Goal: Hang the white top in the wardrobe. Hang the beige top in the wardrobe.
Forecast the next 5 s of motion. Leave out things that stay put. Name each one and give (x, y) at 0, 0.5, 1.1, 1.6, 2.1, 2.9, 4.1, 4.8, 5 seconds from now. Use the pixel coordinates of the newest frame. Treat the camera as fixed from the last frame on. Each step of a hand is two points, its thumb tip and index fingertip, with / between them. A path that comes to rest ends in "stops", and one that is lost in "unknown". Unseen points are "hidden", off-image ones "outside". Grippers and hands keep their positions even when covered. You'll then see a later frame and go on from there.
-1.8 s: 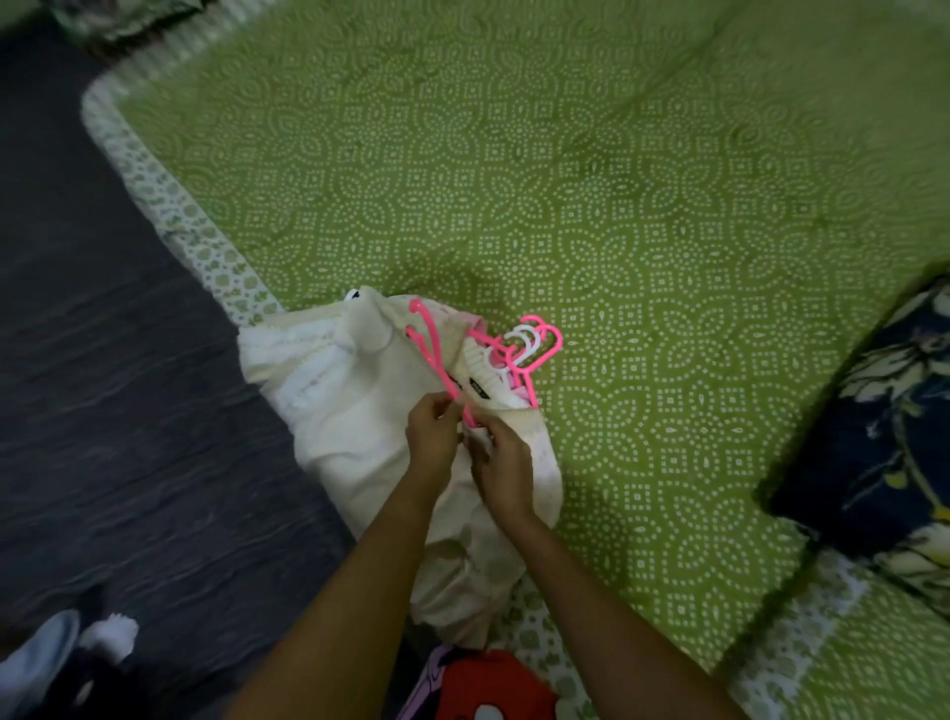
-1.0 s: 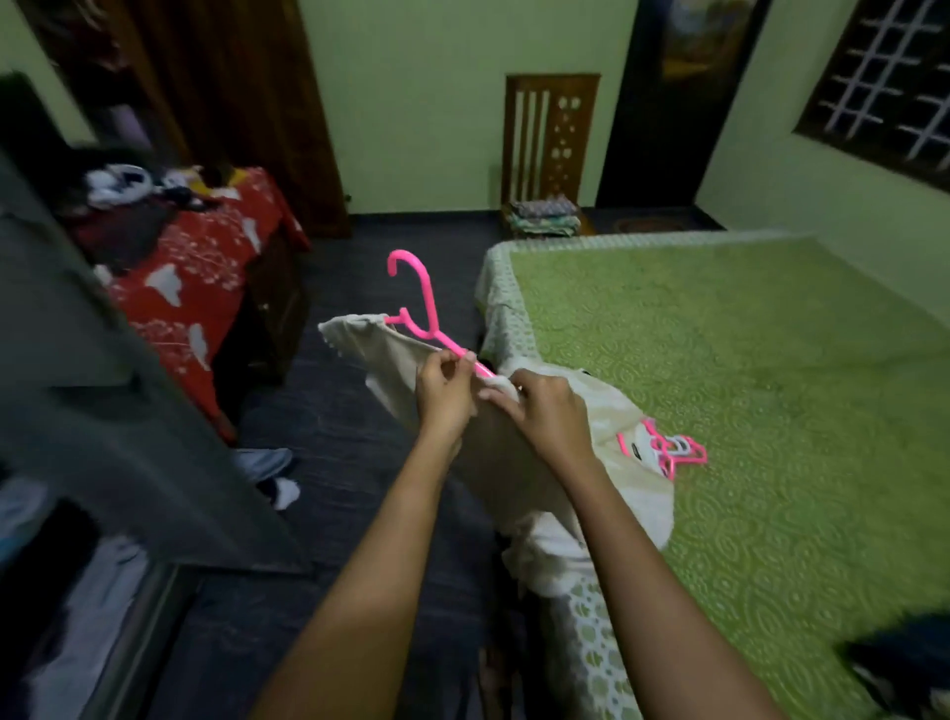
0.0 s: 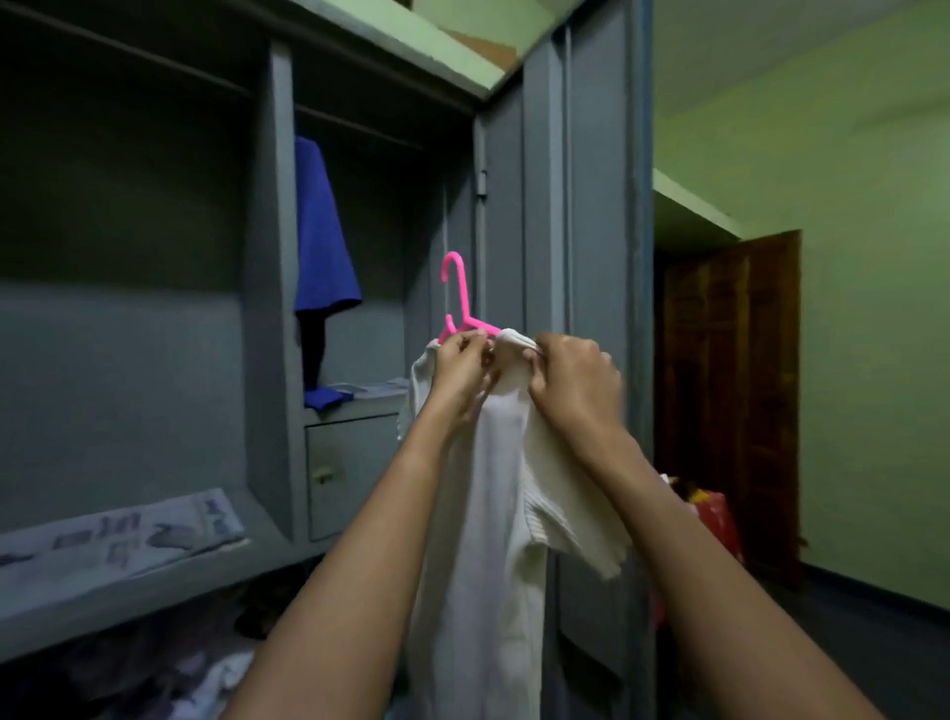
white short-sleeved top on pink hanger: (490, 505) (451, 305) (359, 229) (348, 217) (355, 223) (339, 193) (355, 201) stops
left hand: (482, 331)/(493, 337) (370, 239)/(376, 243) (287, 196)/(265, 181) (283, 172)/(275, 167) (285, 175)/(287, 176) (282, 191)/(272, 182) (404, 353)/(401, 351) (845, 549)/(836, 537) outside
right hand: (537, 345)/(539, 345) (470, 205)/(468, 209) (388, 151)/(390, 150) (348, 158)/(348, 157) (342, 153)/(341, 152) (343, 168)/(344, 175) (437, 353)/(427, 370) (949, 581)/(933, 605) outside

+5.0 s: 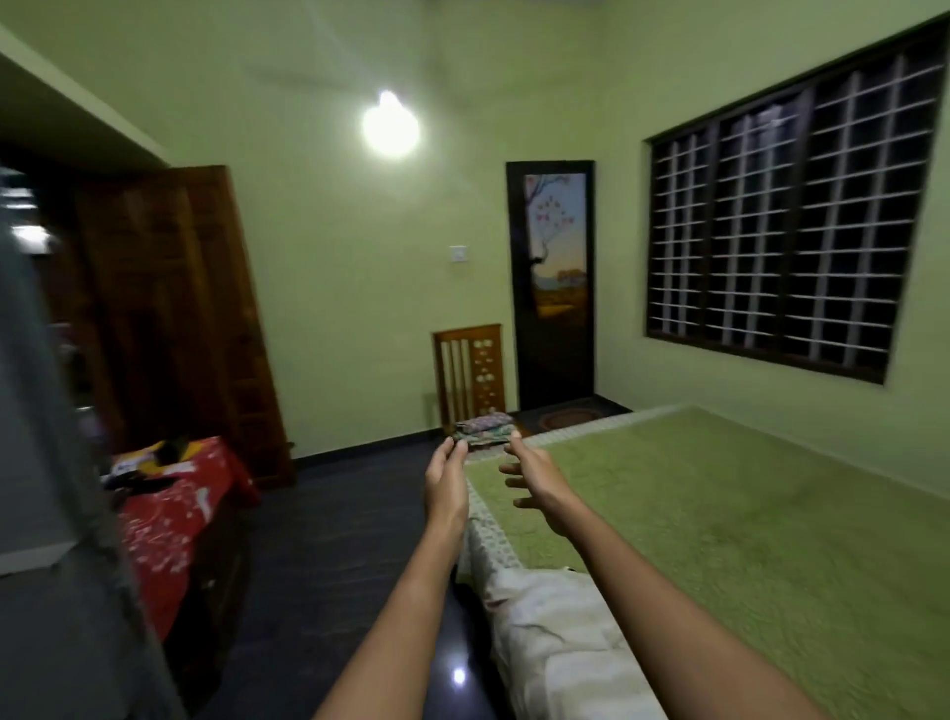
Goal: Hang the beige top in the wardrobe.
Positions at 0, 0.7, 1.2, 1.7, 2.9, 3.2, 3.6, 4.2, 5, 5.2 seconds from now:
beige V-neck top on pink hanger: (564, 646) (564, 646) (564, 646) (597, 656) (557, 611) (438, 610) (237, 663) outside outside outside
left hand: (471, 446)/(464, 440) (661, 524)/(658, 525) (662, 601)/(661, 609) (674, 645)/(679, 647) (495, 490)/(501, 491) (363, 452)/(371, 453) outside unknown
right hand: (519, 432)/(511, 447) (711, 537)/(698, 555) (702, 632)/(698, 641) (693, 678)/(695, 678) (540, 515)/(560, 530) (452, 465)/(455, 480) (186, 446)/(165, 420) outside unknown

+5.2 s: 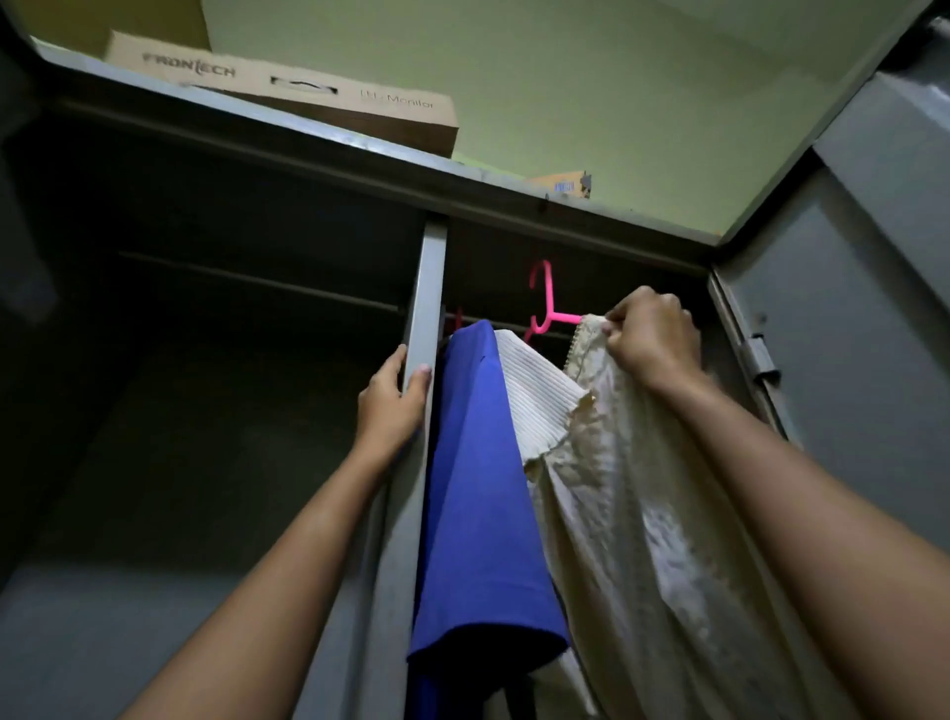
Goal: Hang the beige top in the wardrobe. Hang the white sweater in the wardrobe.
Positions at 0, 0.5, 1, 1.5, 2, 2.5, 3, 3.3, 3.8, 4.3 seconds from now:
beige V-neck top on pink hanger: (646, 534) (607, 536) (610, 537) (592, 547) (628, 610) stops
left hand: (427, 363)/(401, 338) (425, 362)/(405, 338) (422, 367)/(402, 346) (418, 415)/(393, 398) (599, 659)/(547, 602) unknown
right hand: (606, 322)/(607, 315) (546, 347)/(549, 343) (541, 326)/(549, 331) (557, 390)/(543, 394) outside unknown

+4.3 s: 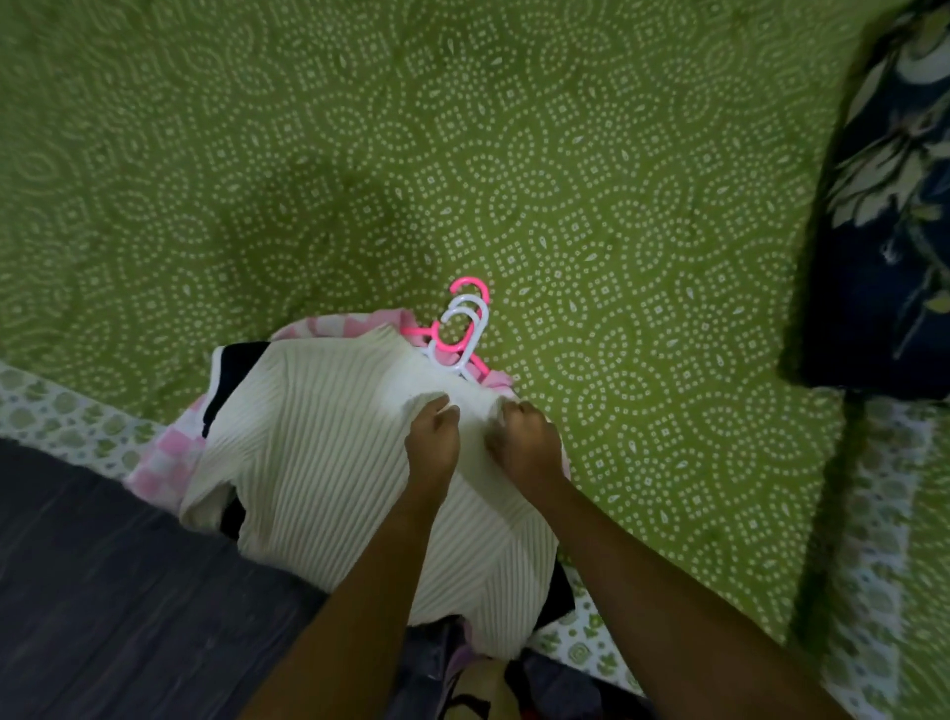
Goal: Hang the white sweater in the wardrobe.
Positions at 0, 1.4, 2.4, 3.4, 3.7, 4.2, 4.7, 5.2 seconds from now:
white ribbed sweater on white hanger: (378, 468) outside hidden hidden hidden hidden hidden hidden

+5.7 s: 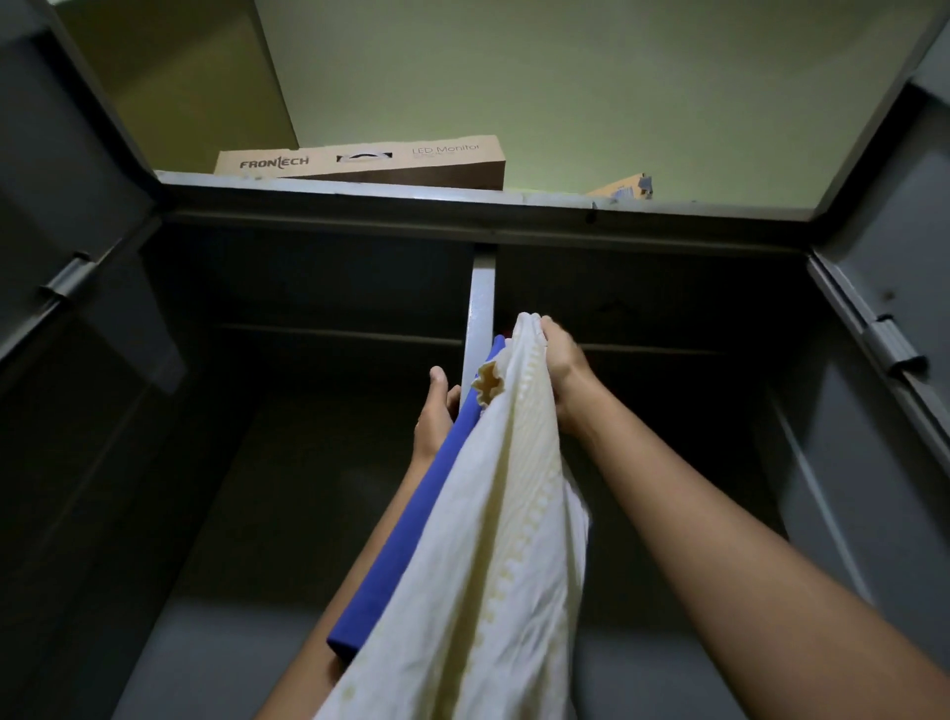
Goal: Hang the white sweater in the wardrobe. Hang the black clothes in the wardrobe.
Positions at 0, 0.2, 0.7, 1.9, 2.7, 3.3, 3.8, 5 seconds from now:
beige V-neck top on pink hanger: (497, 542) (515, 550) (525, 617) (575, 533) stops
left hand: (443, 368)/(471, 401) (457, 371)/(499, 405) (488, 446)/(525, 476) unknown
right hand: (532, 322)/(509, 347) (531, 335)/(498, 362) (521, 432)/(478, 467) unknown

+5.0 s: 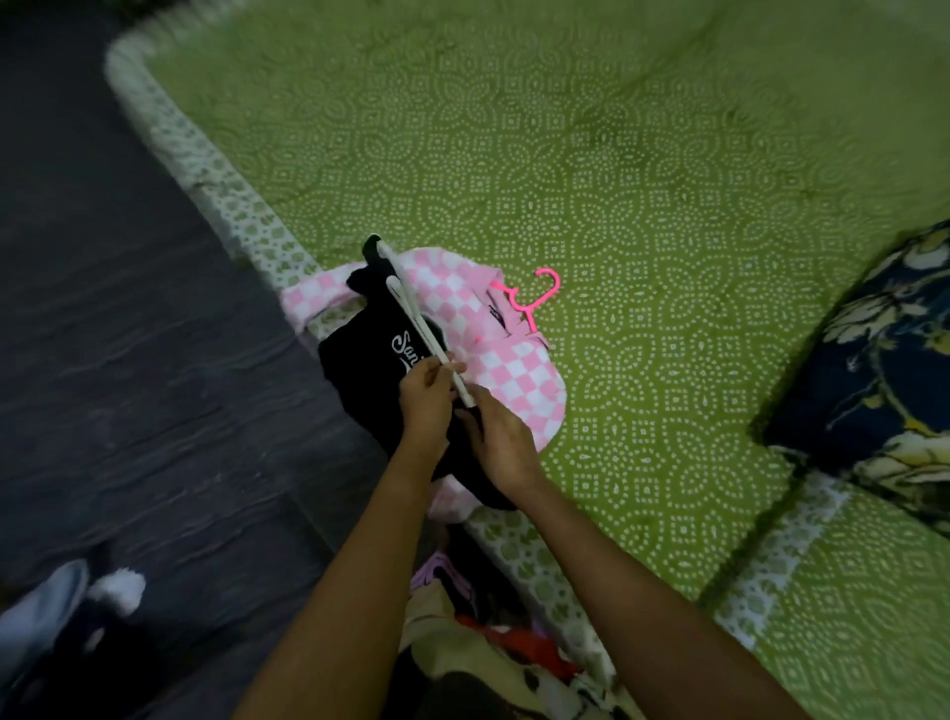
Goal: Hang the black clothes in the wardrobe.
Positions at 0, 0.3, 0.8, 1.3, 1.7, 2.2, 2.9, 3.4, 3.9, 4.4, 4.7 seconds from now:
black San Francisco T-shirt on white hanger: (393, 371) (359, 501) outside hidden hidden hidden hidden hidden hidden hidden hidden
left hand: (441, 371)/(453, 365) (304, 473)/(322, 478) unknown
right hand: (461, 414)/(460, 383) (387, 535)/(375, 487) unknown

